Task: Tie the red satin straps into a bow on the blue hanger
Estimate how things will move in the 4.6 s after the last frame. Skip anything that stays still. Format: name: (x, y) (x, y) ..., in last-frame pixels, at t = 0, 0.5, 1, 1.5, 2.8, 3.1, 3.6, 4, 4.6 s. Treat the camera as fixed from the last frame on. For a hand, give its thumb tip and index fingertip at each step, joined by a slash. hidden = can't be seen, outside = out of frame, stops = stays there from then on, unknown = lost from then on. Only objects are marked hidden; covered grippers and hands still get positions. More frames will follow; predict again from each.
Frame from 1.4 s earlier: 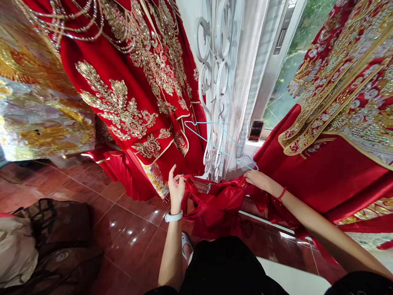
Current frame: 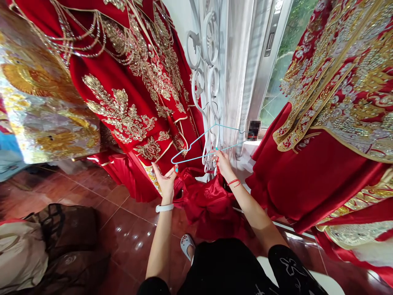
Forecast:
red satin dress with straps: (208, 199) (210, 199) (209, 194) (211, 196) (225, 188) (221, 190) (214, 191) (213, 194) (213, 195)
left hand: (178, 169)/(153, 164) (179, 159)/(151, 147) (193, 149)/(174, 132) (196, 153)/(197, 154) (193, 155)/(192, 158) (190, 160)/(186, 148) (184, 204)/(187, 203) (177, 183)/(175, 182) (174, 170)/(170, 162)
right hand: (215, 148)/(214, 153) (221, 151)/(220, 152) (220, 151)/(219, 154) (222, 151)/(220, 155) (256, 136)/(254, 137) (249, 139)/(249, 137) (224, 161)/(216, 153) (218, 163)/(210, 155) (220, 165)/(211, 159)

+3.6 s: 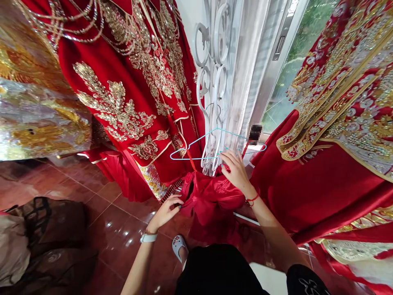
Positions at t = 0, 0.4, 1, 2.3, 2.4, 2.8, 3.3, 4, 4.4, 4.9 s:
red satin dress with straps: (212, 197) (211, 201) (211, 202) (215, 193) (215, 193) (218, 191) (223, 190) (215, 187) stops
left hand: (180, 209)/(183, 207) (173, 187)/(171, 186) (171, 174)/(167, 163) (184, 155)/(183, 151) (186, 154)/(186, 147) (188, 150)/(190, 149) (189, 151)/(191, 150) (176, 165)/(170, 153) (181, 168)/(181, 165) (173, 165)/(175, 164)
right hand: (225, 166)/(217, 158) (218, 168)/(211, 159) (220, 170)/(211, 163) (244, 187)/(244, 184) (244, 189)/(244, 186) (264, 167)/(265, 168) (266, 144)/(266, 141) (252, 154)/(253, 141) (191, 161)/(188, 152) (189, 159)/(187, 157)

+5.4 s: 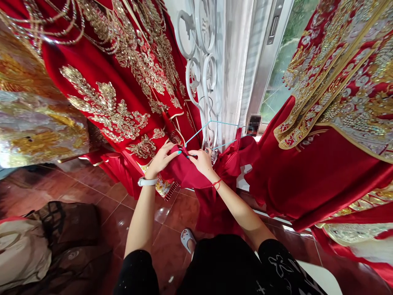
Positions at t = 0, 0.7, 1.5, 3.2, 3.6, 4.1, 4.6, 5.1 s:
left hand: (181, 151)/(179, 155) (187, 147)/(186, 140) (243, 144)/(242, 138) (237, 143)/(242, 139) (193, 146)/(182, 136) (182, 146)/(179, 137) (183, 146)/(178, 141) (168, 143)/(165, 137)

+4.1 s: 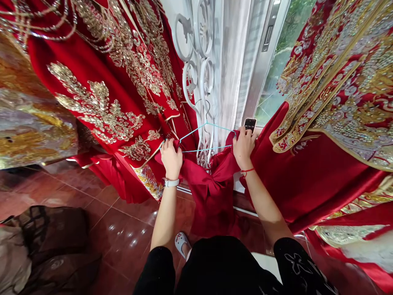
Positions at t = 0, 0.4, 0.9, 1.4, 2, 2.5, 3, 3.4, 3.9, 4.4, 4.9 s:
red satin dress with straps: (210, 182) (211, 183) (209, 180) (205, 182) (208, 186) (210, 190) (212, 198) (212, 201) (212, 202) (210, 203) (204, 200)
left hand: (177, 148)/(175, 139) (178, 148)/(173, 143) (164, 145)/(161, 139) (155, 164)/(156, 157) (162, 164)/(166, 160) (170, 170)/(171, 167) (179, 172)/(175, 167) (183, 176)/(175, 167) (182, 178)/(177, 174) (183, 179)/(183, 176) (172, 175)/(169, 168)
right hand: (236, 137)/(238, 132) (241, 139)/(237, 134) (242, 135)/(240, 131) (236, 140)/(230, 137) (245, 139)/(236, 136) (244, 147)/(242, 149) unknown

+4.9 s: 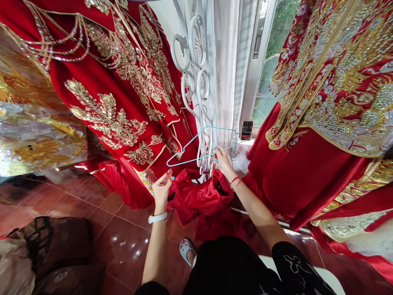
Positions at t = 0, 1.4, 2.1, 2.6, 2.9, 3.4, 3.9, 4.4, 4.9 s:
red satin dress with straps: (206, 199) (211, 194) (219, 196) (220, 197) (223, 192) (223, 190) (217, 190) (213, 187) (211, 193)
light blue wire hanger: (207, 142) (213, 141) (216, 141) (213, 143) (212, 144) (211, 143) (210, 142) (210, 141) (207, 141)
left hand: (174, 177)/(171, 171) (191, 158)/(192, 152) (191, 157)/(190, 158) (186, 157)/(184, 159) (186, 158)/(184, 160) (186, 159)/(186, 159) (186, 156)/(187, 153) (185, 195)/(185, 198) (174, 184)/(169, 187)
right hand: (211, 148)/(214, 151) (219, 149)/(219, 149) (260, 173)/(259, 166) (270, 162)/(277, 151) (265, 147)/(274, 135) (249, 136)/(250, 127) (241, 137)/(238, 137) (231, 157)/(228, 155) (192, 158)/(192, 157)

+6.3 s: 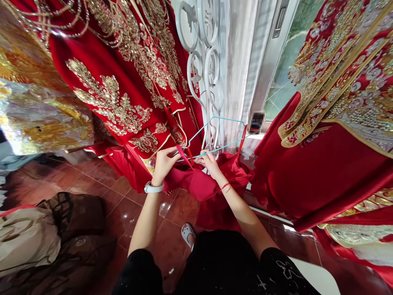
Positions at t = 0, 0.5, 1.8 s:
left hand: (184, 153)/(184, 149) (190, 158)/(189, 155) (180, 160)/(179, 155)
right hand: (202, 152)/(201, 155) (203, 153)/(202, 155) (218, 161)/(216, 160)

